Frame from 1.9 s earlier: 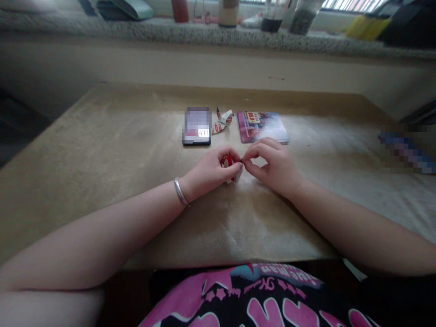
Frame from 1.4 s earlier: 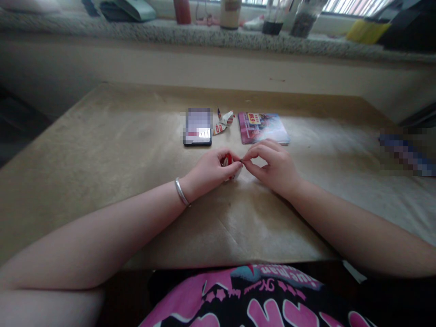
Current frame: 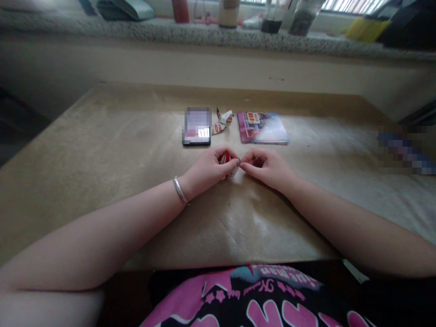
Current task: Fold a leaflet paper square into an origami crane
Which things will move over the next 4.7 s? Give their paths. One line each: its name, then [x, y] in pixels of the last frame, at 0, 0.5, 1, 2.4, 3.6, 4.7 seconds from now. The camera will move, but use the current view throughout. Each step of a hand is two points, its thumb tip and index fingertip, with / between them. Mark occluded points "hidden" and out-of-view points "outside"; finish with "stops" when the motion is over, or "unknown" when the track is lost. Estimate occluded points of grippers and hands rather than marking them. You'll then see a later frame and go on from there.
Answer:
leaflet paper origami crane: [229, 163] [229, 162] [233, 159] [237, 155] [242, 157] [241, 158]
left hand: [241, 164]/[238, 165] [241, 161]/[237, 163] [241, 161]/[239, 147] [239, 164]/[235, 151] [243, 161]/[237, 160] [238, 160]/[235, 164]
right hand: [239, 167]/[243, 168] [238, 168]/[241, 167] [237, 165]/[248, 168] [237, 165]/[243, 166] [246, 153]/[246, 160] [240, 153]/[243, 157]

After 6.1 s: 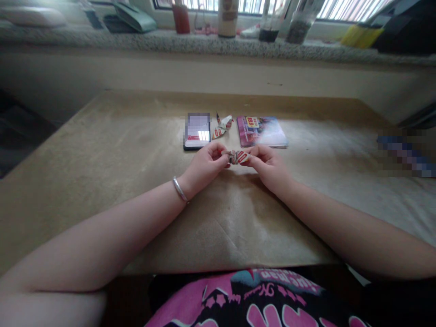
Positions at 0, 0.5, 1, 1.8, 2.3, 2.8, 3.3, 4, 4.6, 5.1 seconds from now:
left hand: [231, 156]/[227, 156] [236, 160]/[230, 158] [235, 158]/[225, 160] [235, 155]/[226, 155] [237, 153]/[229, 158] [234, 152]/[224, 158] [233, 150]/[225, 155] stops
right hand: [243, 158]/[252, 165] [244, 160]/[242, 163] [238, 158]/[242, 158] [234, 155]/[242, 156] [233, 151]/[238, 155] [235, 151]/[239, 155] [237, 150]/[240, 154] [238, 150]/[239, 156] [241, 150]/[241, 153] [236, 150]/[239, 155]

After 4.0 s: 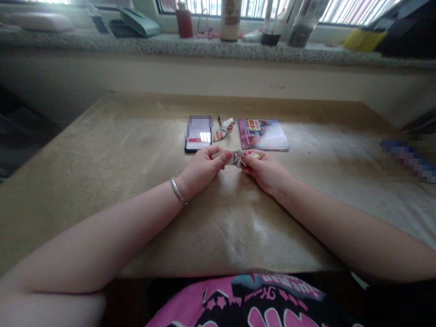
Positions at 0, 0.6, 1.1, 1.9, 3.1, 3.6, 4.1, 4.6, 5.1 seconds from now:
left hand: [236, 153]/[225, 164] [235, 152]/[224, 164] [235, 151]/[226, 166] [230, 146]/[223, 160] [231, 149]/[225, 160] [233, 153]/[225, 159] [234, 155]/[226, 161] [234, 159]/[226, 163] [232, 152]/[226, 160]
right hand: [239, 154]/[240, 159] [242, 154]/[242, 157] [238, 154]/[240, 158] [238, 150]/[241, 156] [245, 140]/[249, 158] [248, 138]/[248, 152] [244, 147]/[245, 153] [244, 154]/[244, 158] [240, 153]/[241, 153]

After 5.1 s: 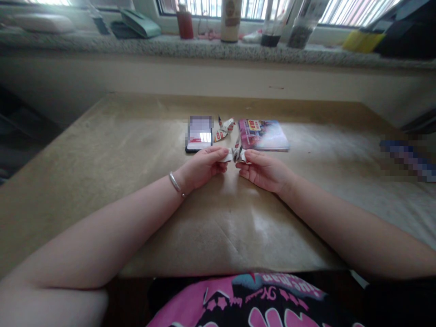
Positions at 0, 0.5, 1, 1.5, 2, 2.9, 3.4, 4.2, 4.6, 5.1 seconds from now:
leaflet paper origami crane: [236, 155] [237, 155] [238, 154] [236, 151] [239, 147] [239, 144] [235, 147] [230, 136] [229, 131] [230, 132]
left hand: [233, 152]/[227, 160] [234, 153]/[224, 161] [236, 152]/[226, 162] [233, 149]/[227, 160] [232, 152]/[228, 159] [234, 159]/[237, 156] [231, 156]/[223, 152] [228, 161]/[226, 161] [227, 160]/[226, 161] [226, 156]/[224, 156]
right hand: [241, 153]/[242, 153] [242, 156]/[244, 156] [243, 155]/[246, 155] [244, 149]/[244, 150] [248, 143]/[251, 152] [260, 144]/[261, 139] [241, 153]/[249, 148] [237, 135]/[241, 138] [238, 128]/[240, 132] [243, 130]/[242, 124]

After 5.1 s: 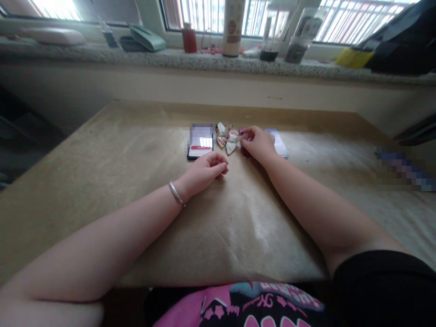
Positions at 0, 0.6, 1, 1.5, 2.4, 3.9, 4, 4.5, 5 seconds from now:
colorful leaflet paper square: [275, 140] [262, 141] [263, 141] [264, 143] [262, 154] [245, 179] [244, 180] [245, 188] [247, 192]
left hand: [228, 166]/[226, 165] [229, 169]/[228, 169] [230, 169]/[228, 169] [231, 169]/[229, 169] [229, 170]/[230, 169] [236, 193]/[242, 175] [237, 195]/[243, 176] [238, 199]/[242, 180] [233, 203]/[242, 180]
right hand: [243, 140]/[243, 134] [258, 161]/[257, 146] [261, 157]/[258, 144] [265, 152]/[262, 151] [261, 169]/[259, 171] [268, 192]/[269, 193] [271, 193]/[271, 194] [264, 189]/[270, 191] [265, 186]/[270, 188]

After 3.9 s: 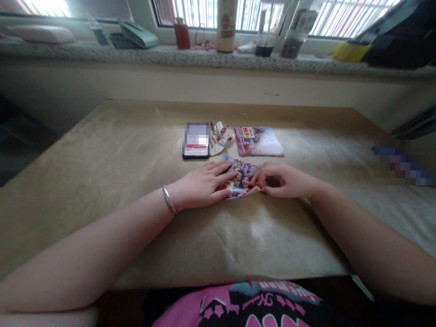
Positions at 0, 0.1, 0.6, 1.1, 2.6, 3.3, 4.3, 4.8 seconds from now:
colorful leaflet paper square: [239, 178] [239, 179] [240, 187] [242, 190] [239, 186] stops
left hand: [231, 192]/[237, 174] [232, 194]/[238, 175] [233, 198]/[238, 178] [228, 203]/[237, 178] [229, 183]/[234, 182] [229, 182]/[232, 181] [229, 179]/[233, 180] [233, 188]/[231, 182]
right hand: [264, 190]/[265, 191] [266, 191]/[267, 193] [260, 188]/[265, 189] [261, 184]/[266, 186] [248, 170]/[243, 172] [246, 169]/[243, 170] [250, 186]/[240, 176] [247, 177]/[242, 171]

